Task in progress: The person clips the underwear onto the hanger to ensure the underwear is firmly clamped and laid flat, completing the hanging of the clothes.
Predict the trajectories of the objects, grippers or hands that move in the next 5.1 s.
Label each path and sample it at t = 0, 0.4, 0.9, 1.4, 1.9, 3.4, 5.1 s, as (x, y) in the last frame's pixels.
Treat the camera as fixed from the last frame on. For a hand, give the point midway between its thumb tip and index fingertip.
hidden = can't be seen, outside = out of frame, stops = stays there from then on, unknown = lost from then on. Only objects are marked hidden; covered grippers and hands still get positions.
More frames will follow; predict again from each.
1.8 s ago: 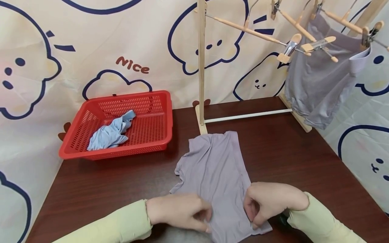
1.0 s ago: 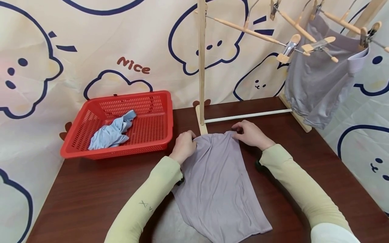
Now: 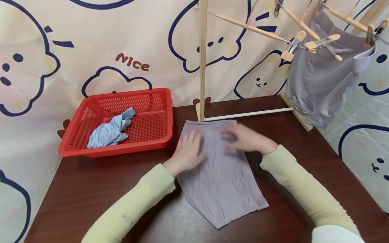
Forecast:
lilac underwear: (218, 170) (219, 172) (217, 173) (220, 178) stops
left hand: (198, 142) (196, 171) (202, 222) (196, 198) (196, 168) (202, 71) (202, 71)
right hand: (221, 140) (230, 163) (252, 212) (251, 200) (248, 188) (247, 141) unknown

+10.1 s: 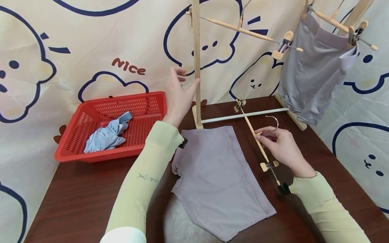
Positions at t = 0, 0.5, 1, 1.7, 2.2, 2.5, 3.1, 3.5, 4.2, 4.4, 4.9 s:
wooden clip hanger: (255, 136) (251, 142) (250, 153) (251, 157) stops
left hand: (189, 75) (207, 106) (210, 130) (211, 139) (211, 141) (211, 141) (211, 141) (217, 130) (223, 126) (223, 129) (223, 131)
right hand: (252, 135) (249, 142) (246, 153) (248, 156) (258, 147) (262, 145) (262, 150) (256, 131) (241, 129) (239, 130) (238, 127)

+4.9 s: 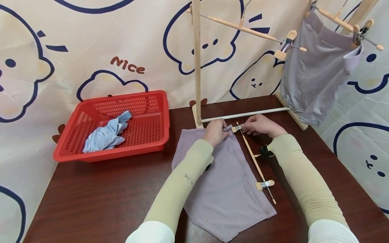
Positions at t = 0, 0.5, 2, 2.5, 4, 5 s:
lilac underwear: (219, 180) (219, 180) (219, 178) (219, 173) (219, 165) (214, 157)
wooden clip hanger: (252, 157) (254, 159) (252, 156) (253, 152) (251, 146) (251, 146)
left hand: (224, 130) (222, 127) (223, 120) (215, 121) (199, 122) (235, 164)
right hand: (238, 127) (236, 128) (234, 123) (237, 119) (243, 115) (261, 147)

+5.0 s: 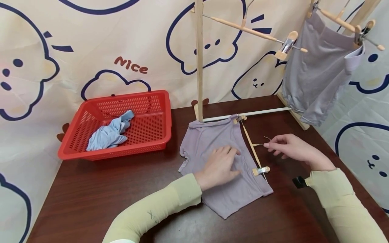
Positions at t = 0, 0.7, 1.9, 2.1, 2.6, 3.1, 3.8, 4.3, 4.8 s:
left hand: (236, 163) (256, 190) (261, 191) (260, 191) (249, 189) (245, 184) (247, 182) (250, 182) (250, 179)
right hand: (262, 147) (264, 170) (267, 171) (269, 173) (269, 175) (270, 169) (267, 166) (265, 165) (263, 165)

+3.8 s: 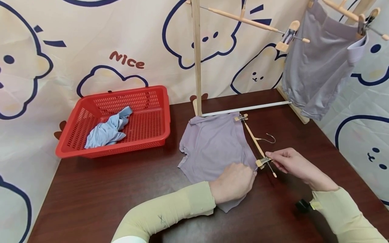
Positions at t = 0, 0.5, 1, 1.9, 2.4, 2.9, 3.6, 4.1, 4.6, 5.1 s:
left hand: (247, 177) (250, 177) (250, 174) (247, 156) (254, 164) (252, 171) (251, 176) (248, 169) (250, 161) (253, 167)
right hand: (267, 161) (265, 160) (263, 160) (261, 152) (251, 154) (246, 153) (259, 164) (258, 163) (250, 147) (244, 135)

